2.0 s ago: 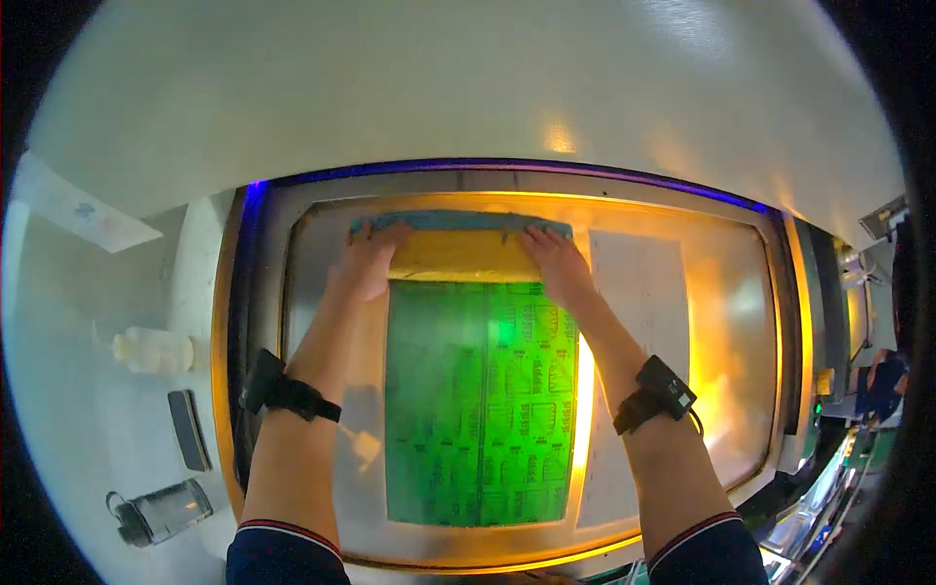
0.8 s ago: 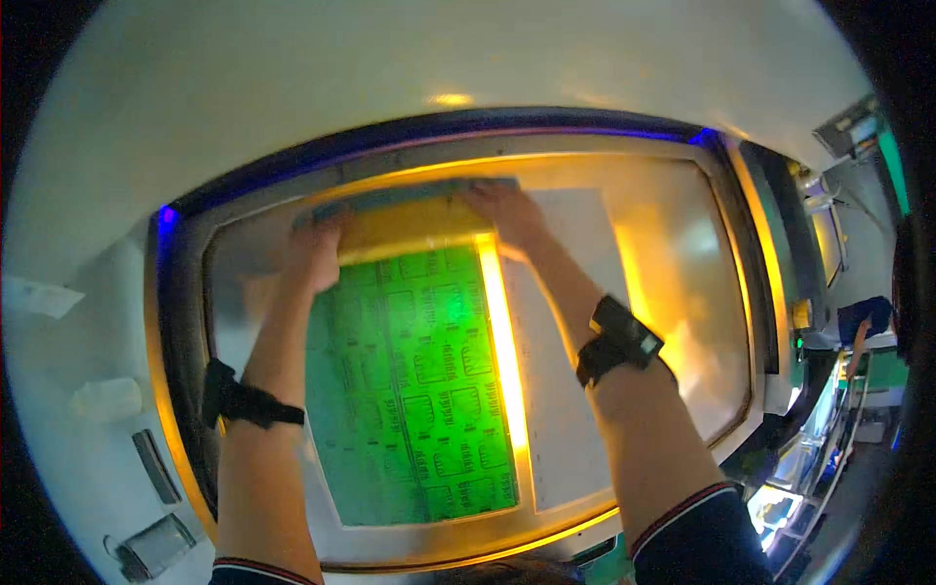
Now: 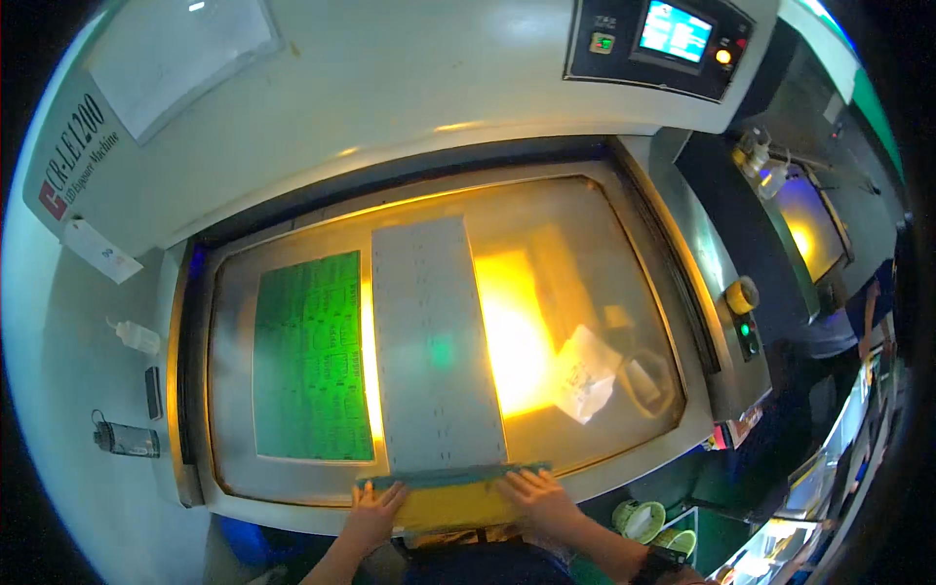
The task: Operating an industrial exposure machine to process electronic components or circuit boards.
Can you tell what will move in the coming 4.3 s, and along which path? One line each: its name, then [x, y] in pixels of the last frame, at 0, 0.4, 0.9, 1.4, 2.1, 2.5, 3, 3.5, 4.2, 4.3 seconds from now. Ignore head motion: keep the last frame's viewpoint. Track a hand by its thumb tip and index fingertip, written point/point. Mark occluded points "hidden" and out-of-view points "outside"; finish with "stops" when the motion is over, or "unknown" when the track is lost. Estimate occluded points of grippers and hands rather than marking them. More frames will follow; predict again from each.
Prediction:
yellow squeegee with blue cloth edge: [455, 500] [435, 244] [457, 370] [476, 481] [468, 501] [415, 295] [410, 248] [429, 451] [465, 468] [466, 468]
left hand: [385, 514]/[402, 486] [384, 260]/[394, 233] [397, 409]/[396, 369] [388, 515]/[410, 480] [396, 524]/[417, 489] [358, 319]/[374, 288] [357, 271]/[369, 239] [378, 466]/[391, 442] [413, 489]/[422, 470] [409, 489]/[418, 466]
right hand: [524, 501]/[497, 477] [501, 239]/[478, 222] [523, 373]/[501, 355] [687, 374]/[715, 348] [534, 507]/[516, 481] [477, 298]/[456, 273] [466, 253]/[445, 227] [496, 465]/[470, 430] [517, 477]/[505, 457] [516, 476]/[505, 455]

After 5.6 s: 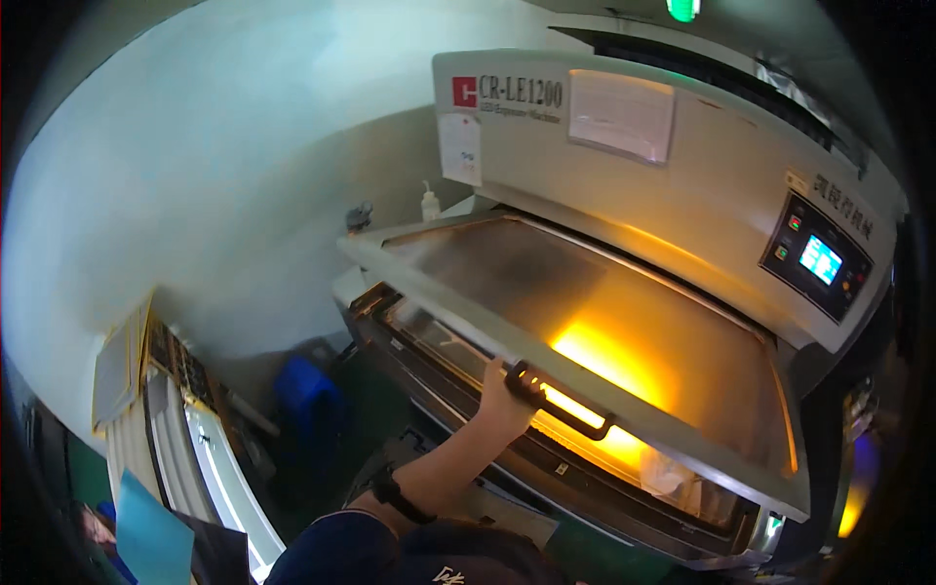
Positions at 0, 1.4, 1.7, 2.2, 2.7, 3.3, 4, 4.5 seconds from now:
dark brown circuit board: hidden [529, 328] [526, 398] outside [321, 574] hidden hidden hidden
teal coated board: [154, 538] [154, 538] [154, 538] [154, 538] [146, 536] [205, 549] [498, 312] [505, 278]
exposure frame lid with black handle: [592, 336] [570, 225] stops
left hand: [511, 356]/[532, 369] [439, 357]/[455, 333] [446, 352]/[465, 329] [468, 427]/[502, 417] [242, 565]/[243, 564] [311, 562]/[312, 568] [483, 361]/[489, 360] [492, 345]/[503, 331]
right hand: [568, 580]/[570, 576] [524, 381]/[522, 397] [471, 451]/[472, 463] [302, 513]/[309, 512] [309, 529]/[312, 521] [296, 500]/[304, 515] [378, 468]/[383, 470] [426, 420]/[440, 425]

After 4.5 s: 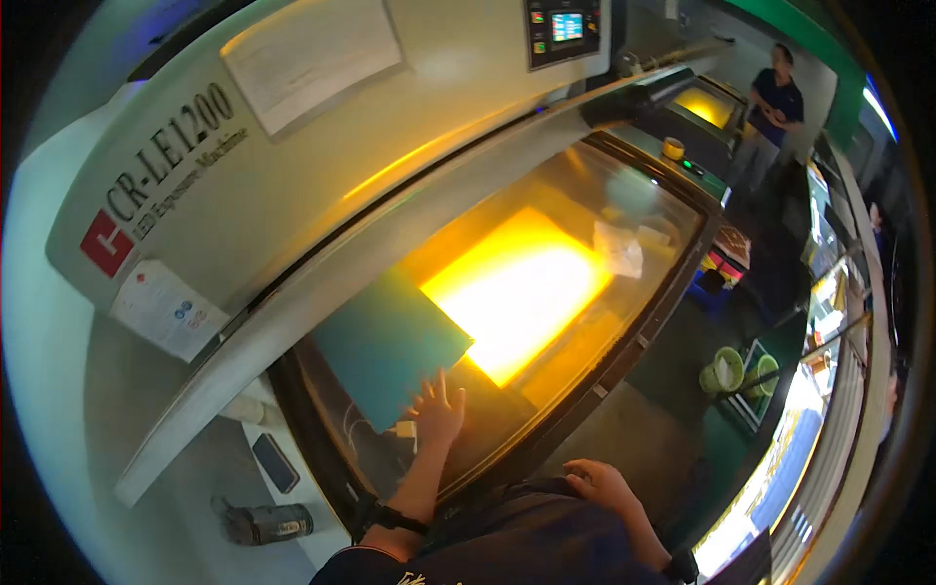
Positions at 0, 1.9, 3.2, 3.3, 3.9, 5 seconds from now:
teal coated board: [389, 345] [422, 331] stops
teal coated board: hidden [631, 332] [510, 265] stops
exposure frame lid with black handle: [388, 227] [388, 227] [608, 201] [594, 222] [536, 269] [472, 305]
left hand: [459, 391]/[438, 373] [465, 393]/[447, 372] [657, 323]/[652, 308] [654, 374]/[645, 369] [629, 412]/[614, 422] [511, 385]/[478, 363]
right hand: [569, 480]/[568, 465] [653, 411]/[644, 401] [585, 341]/[574, 324] [624, 379]/[610, 374] [644, 348]/[638, 344] [617, 388]/[620, 378]

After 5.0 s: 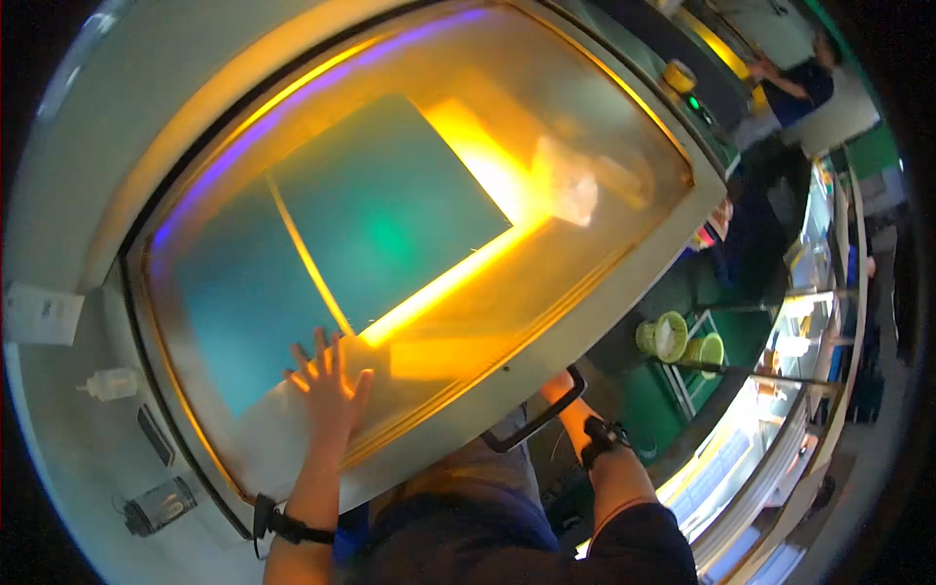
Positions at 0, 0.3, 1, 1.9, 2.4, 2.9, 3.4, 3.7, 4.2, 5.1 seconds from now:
yellow squeegee with blue cloth edge: hidden [593, 416] [552, 372] [246, 311] [220, 286] [225, 267] [279, 253] [386, 408] [469, 276] [521, 304]
left hand: [371, 371]/[332, 337] [398, 361]/[362, 325] [427, 412]/[385, 362] [231, 366]/[220, 323] [213, 341]/[208, 306] [206, 334]/[199, 295] [257, 318]/[249, 276] [335, 471]/[329, 425] [390, 359]/[386, 307] [438, 403]/[436, 348]
right hand: [529, 358]/[536, 344] [588, 450]/[594, 444] [647, 366]/[637, 350] [331, 297]/[291, 276] [306, 258]/[271, 246] [296, 252]/[262, 239] [367, 234]/[332, 217] [457, 387]/[413, 367] [529, 240]/[503, 230] [584, 270]/[555, 256]

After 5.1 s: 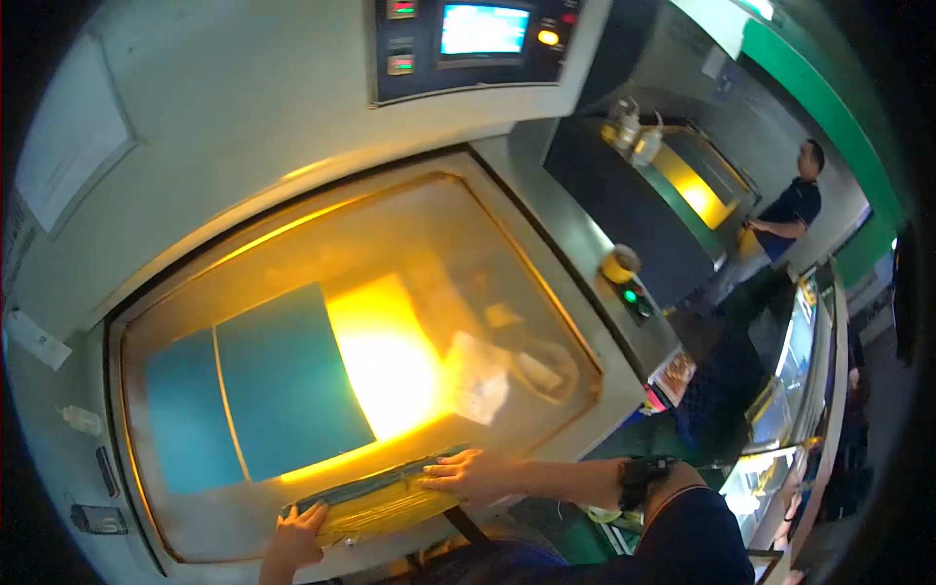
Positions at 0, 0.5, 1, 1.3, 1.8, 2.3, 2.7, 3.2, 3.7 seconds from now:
yellow squeegee with blue cloth edge: [380, 500] [401, 468] [392, 523] [289, 451] [238, 293] [297, 469] [329, 475] [405, 476] [395, 484]
exposure frame lid with black handle: [351, 369] [351, 369] [351, 369] [351, 369] [351, 369] [351, 369] [281, 316] [268, 273] hidden
left hand: [314, 545]/[322, 505] [341, 535]/[341, 492] [334, 557]/[340, 518] [262, 486]/[261, 449] [221, 327]/[226, 292] [251, 483]/[250, 447] [326, 518]/[302, 475] [388, 584]/[384, 577] [324, 580]/[321, 569]
right hand: [450, 482]/[421, 467] [608, 331]/[641, 307] [473, 509]/[440, 485] [368, 447]/[338, 428] [311, 280]/[292, 263] [359, 438]/[331, 418] [424, 450]/[374, 431] [472, 457]/[449, 443] [344, 474]/[343, 452]

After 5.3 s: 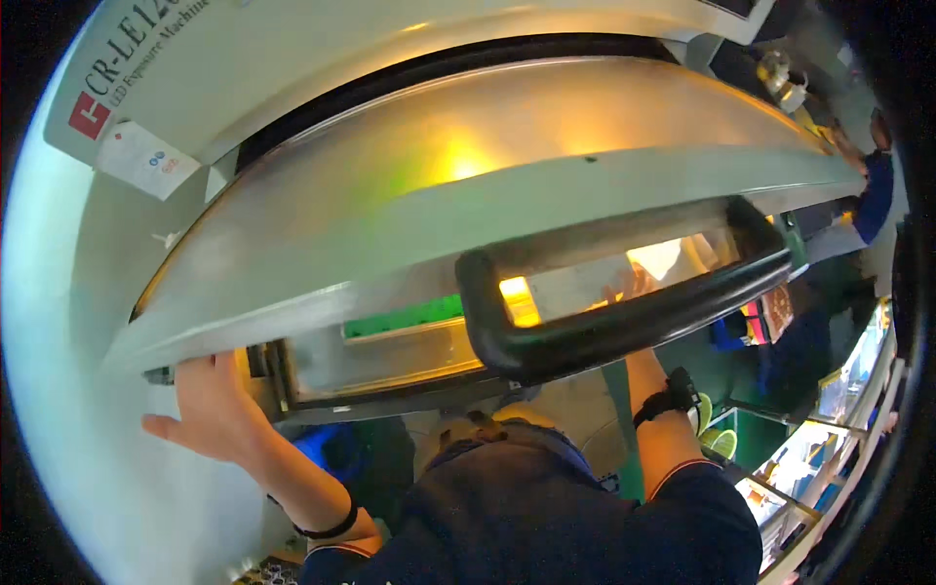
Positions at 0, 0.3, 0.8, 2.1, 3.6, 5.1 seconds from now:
green printed circuit board: [409, 316] [409, 316] [376, 290] [414, 278] outside hidden
long gray panel: [573, 290] [555, 250] [586, 297] [713, 529] [708, 541] [708, 541]
exposure frame lid with black handle: [475, 168] [324, 175] [771, 198] stops
long gray panel: hidden hidden hidden [746, 579] [746, 579] [766, 549]
left hand: [140, 426]/[160, 330] [118, 396]/[138, 279] [403, 305]/[377, 264] [379, 326]/[369, 303] [549, 499]/[550, 491] [582, 398]/[582, 397]
right hand: [607, 288]/[626, 276] [598, 287]/[635, 261] [606, 379]/[608, 378] [668, 538]/[665, 531] outside [720, 580]/[732, 573]

